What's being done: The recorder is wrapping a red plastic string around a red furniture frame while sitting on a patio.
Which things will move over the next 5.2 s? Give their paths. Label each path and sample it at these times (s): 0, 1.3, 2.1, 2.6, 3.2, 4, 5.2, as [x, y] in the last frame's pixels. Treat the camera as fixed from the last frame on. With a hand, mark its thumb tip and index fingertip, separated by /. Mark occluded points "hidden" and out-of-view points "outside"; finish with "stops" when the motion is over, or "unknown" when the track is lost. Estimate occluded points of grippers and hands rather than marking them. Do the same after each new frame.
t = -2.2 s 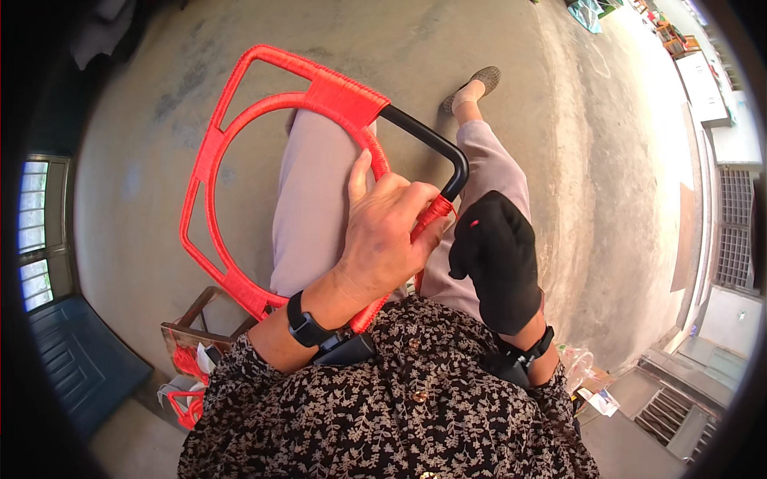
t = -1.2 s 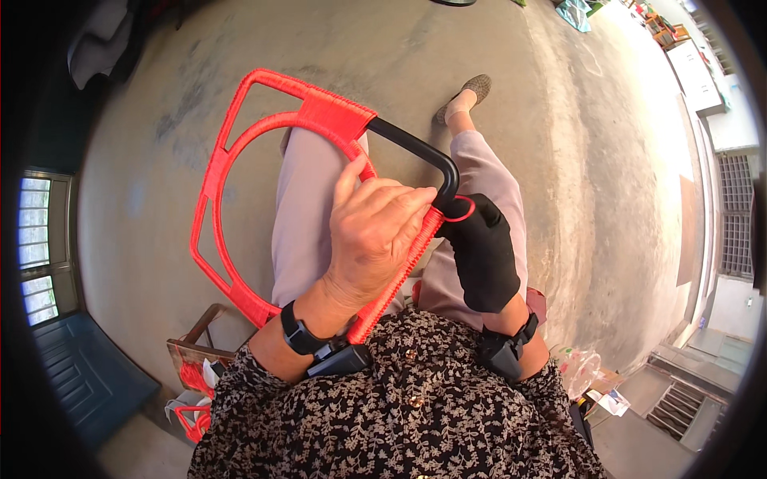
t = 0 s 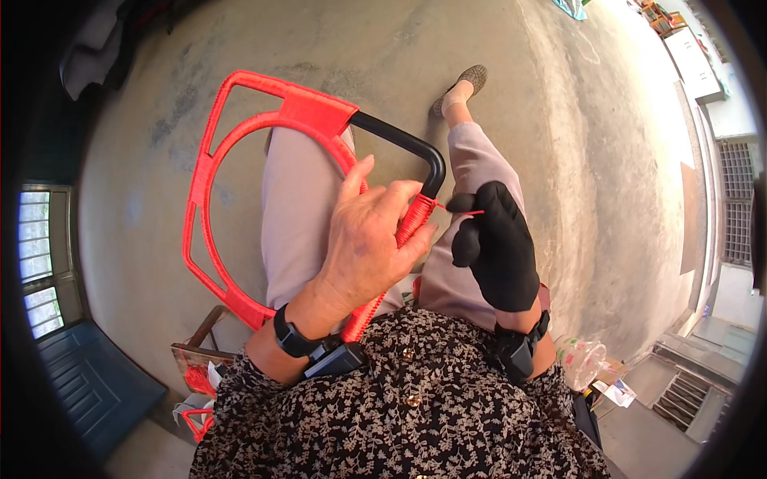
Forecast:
left hand: [424, 229]/[419, 188] [425, 226]/[414, 179] [432, 228]/[426, 188] [417, 219]/[416, 187] [413, 212]/[414, 204] [428, 210]/[431, 210] [425, 240]/[419, 214]
right hand: [487, 195]/[467, 200] [444, 194]/[447, 186] [443, 198]/[425, 198] [436, 204]/[430, 199] [435, 213]/[428, 208] [446, 223]/[447, 217] [447, 242]/[443, 244]

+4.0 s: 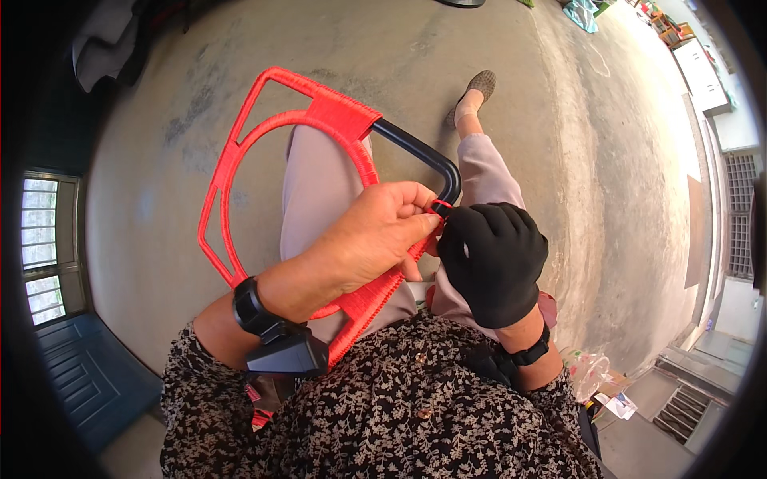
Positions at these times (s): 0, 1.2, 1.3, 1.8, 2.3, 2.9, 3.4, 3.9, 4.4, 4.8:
red string-wrapped metal frame: [314, 213] [314, 217] [315, 215] [314, 208] [275, 265] [293, 247] [279, 260] [308, 233] stops
bundle of red plastic string: [200, 378] [200, 378] [200, 378] [200, 378] [200, 378] [208, 376] [136, 339] [450, 242] [500, 256] [614, 265]
left hand: [444, 217]/[446, 217] [438, 247]/[433, 221] [438, 246]/[434, 220] [431, 244]/[430, 225] [307, 260]/[289, 252] [227, 386]/[225, 390] [143, 350]/[138, 351] [437, 253]/[434, 227] [444, 267]/[451, 214] [443, 253]/[442, 249]
right hand: [460, 230]/[462, 224] [460, 249]/[455, 251] [460, 247]/[454, 248] [443, 231]/[435, 234] [441, 233]/[427, 218] [453, 218]/[439, 209] [429, 257]/[413, 247] [551, 263]/[557, 250] [528, 267]/[503, 226] [645, 252]/[637, 250]

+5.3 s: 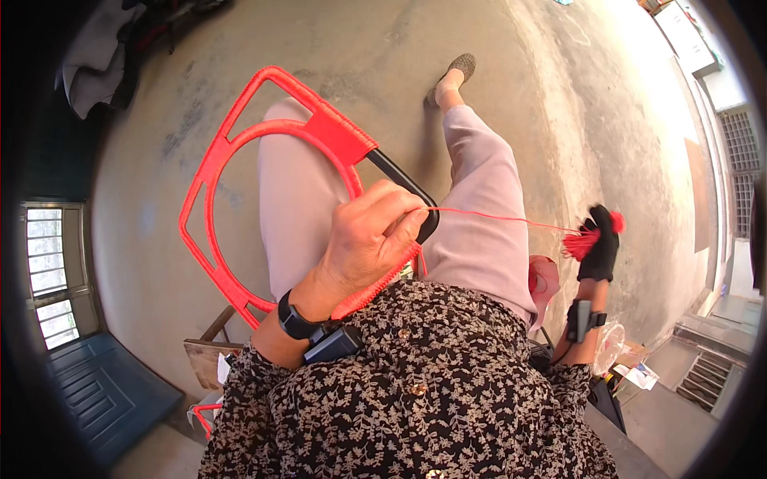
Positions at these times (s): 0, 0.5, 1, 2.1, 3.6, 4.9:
red string-wrapped metal frame: [296, 206] [296, 206] [296, 206] [297, 178] [349, 168] [375, 168]
bundle of red plastic string: [592, 236] [462, 237] [472, 243] [506, 240] [291, 151] [367, 177]
left hand: [424, 212]/[422, 208] [426, 220]/[423, 217] [425, 219]/[423, 217] [362, 248]/[335, 190] [291, 188]/[312, 155] [311, 169]/[329, 134]
right hand: [601, 217]/[597, 211] [451, 239]/[446, 220] [453, 233]/[452, 205] [498, 210]/[490, 205] [347, 156]/[314, 136] [363, 190]/[364, 162]

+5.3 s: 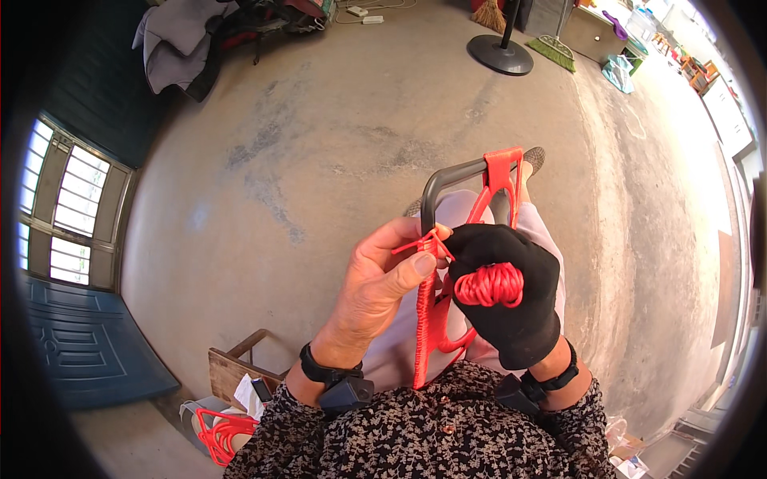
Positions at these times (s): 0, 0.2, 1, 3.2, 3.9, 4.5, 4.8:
red string-wrapped metal frame: [465, 263] [465, 264] [464, 265] [344, 297] [469, 264] [454, 263] [448, 265]
bundle of red plastic string: [489, 286] [484, 274] [491, 277] [575, 341] [518, 289] [534, 349] [518, 345]
left hand: [427, 258]/[436, 224] [430, 257]/[438, 224] [428, 256]/[439, 229] [336, 281]/[358, 264] [484, 267]/[482, 271] [511, 313]/[512, 314] [509, 322]/[510, 321]
right hand: [449, 279]/[462, 255] [447, 276]/[461, 244] [451, 261]/[461, 238] [556, 371]/[552, 369] [507, 295]/[496, 306] [526, 327]/[513, 332] [509, 330]/[503, 335]

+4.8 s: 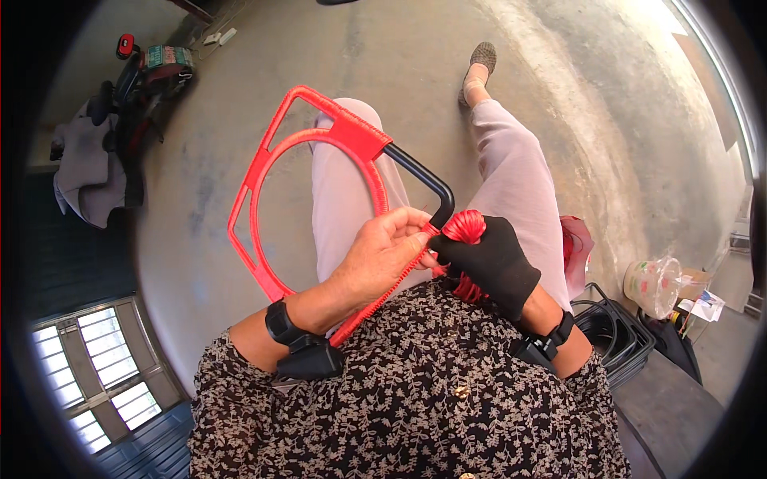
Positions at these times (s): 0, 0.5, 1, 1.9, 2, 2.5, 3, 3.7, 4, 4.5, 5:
red string-wrapped metal frame: [330, 213] [338, 212] [348, 211] [390, 135] [427, 123] [431, 135] [381, 138] [373, 178] [368, 184] [356, 187] [325, 217]
bundle of red plastic string: [465, 249] [473, 253] [452, 253] [423, 209] [446, 199] [453, 201] [417, 192] [436, 205] [440, 210] [438, 213] [408, 234]
blue fly swatter with orange handle: [692, 309] [692, 309] [692, 309] [692, 309] [692, 309] [692, 309] [702, 311] [709, 310] [713, 300] [719, 296] [692, 244]
left hand: [430, 232]/[438, 229] [440, 247]/[447, 241] [431, 240]/[434, 236] [407, 165]/[409, 164] [438, 151]/[438, 154] [450, 159]/[444, 161] [411, 142]/[412, 148] [423, 163]/[422, 168] [427, 165]/[426, 171] [415, 174]/[418, 178] [372, 210]/[380, 209]
right hand: [439, 239]/[443, 245] [447, 248]/[445, 251] [451, 221]/[430, 224] [649, 306]/[648, 301] [654, 334]/[658, 331] [655, 326]/[652, 323] [665, 320]/[668, 319] [658, 240]/[662, 238] [639, 230]/[642, 228] [635, 261]/[638, 258] [640, 278]/[632, 272]

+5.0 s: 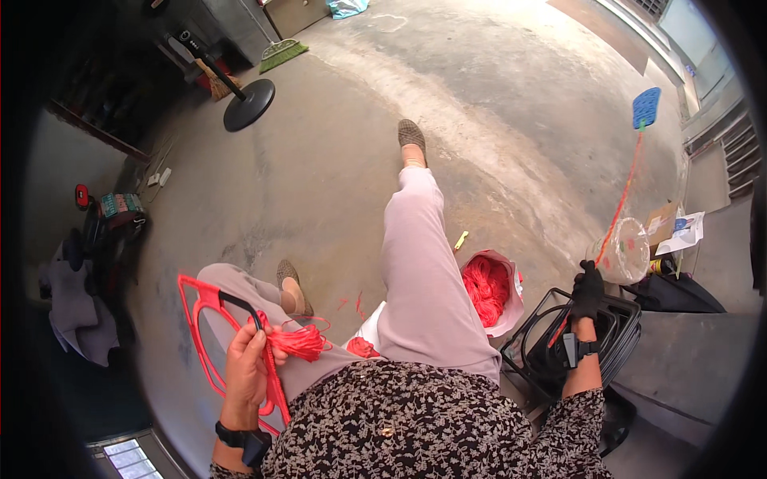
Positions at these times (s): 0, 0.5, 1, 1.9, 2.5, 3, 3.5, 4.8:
red string-wrapped metal frame: [230, 347] [226, 363] [241, 370] [248, 376] [259, 372] [265, 372] [267, 371] [239, 385]
bundle of red plastic string: [296, 342] [292, 360] [306, 364] [306, 345] [301, 330] [292, 326] [287, 328] [279, 379]
blue fly swatter with orange handle: [621, 206] [493, 199] [468, 142] [419, 96] [399, 97] [314, 152] [295, 190] [487, 101]
left hand: [261, 333]/[268, 330] [259, 359]/[265, 357] [277, 371]/[283, 366] [300, 344]/[308, 340] [312, 330]/[312, 328] [308, 332]/[305, 325] [303, 337]/[302, 331] [251, 381]/[256, 377]
right hand: [591, 264]/[580, 264] [511, 290]/[509, 295] [511, 238]/[505, 240] [499, 194]/[494, 190] [443, 145]/[427, 125] [398, 187]/[392, 184] [388, 201]/[383, 201] [312, 53]/[316, 63]

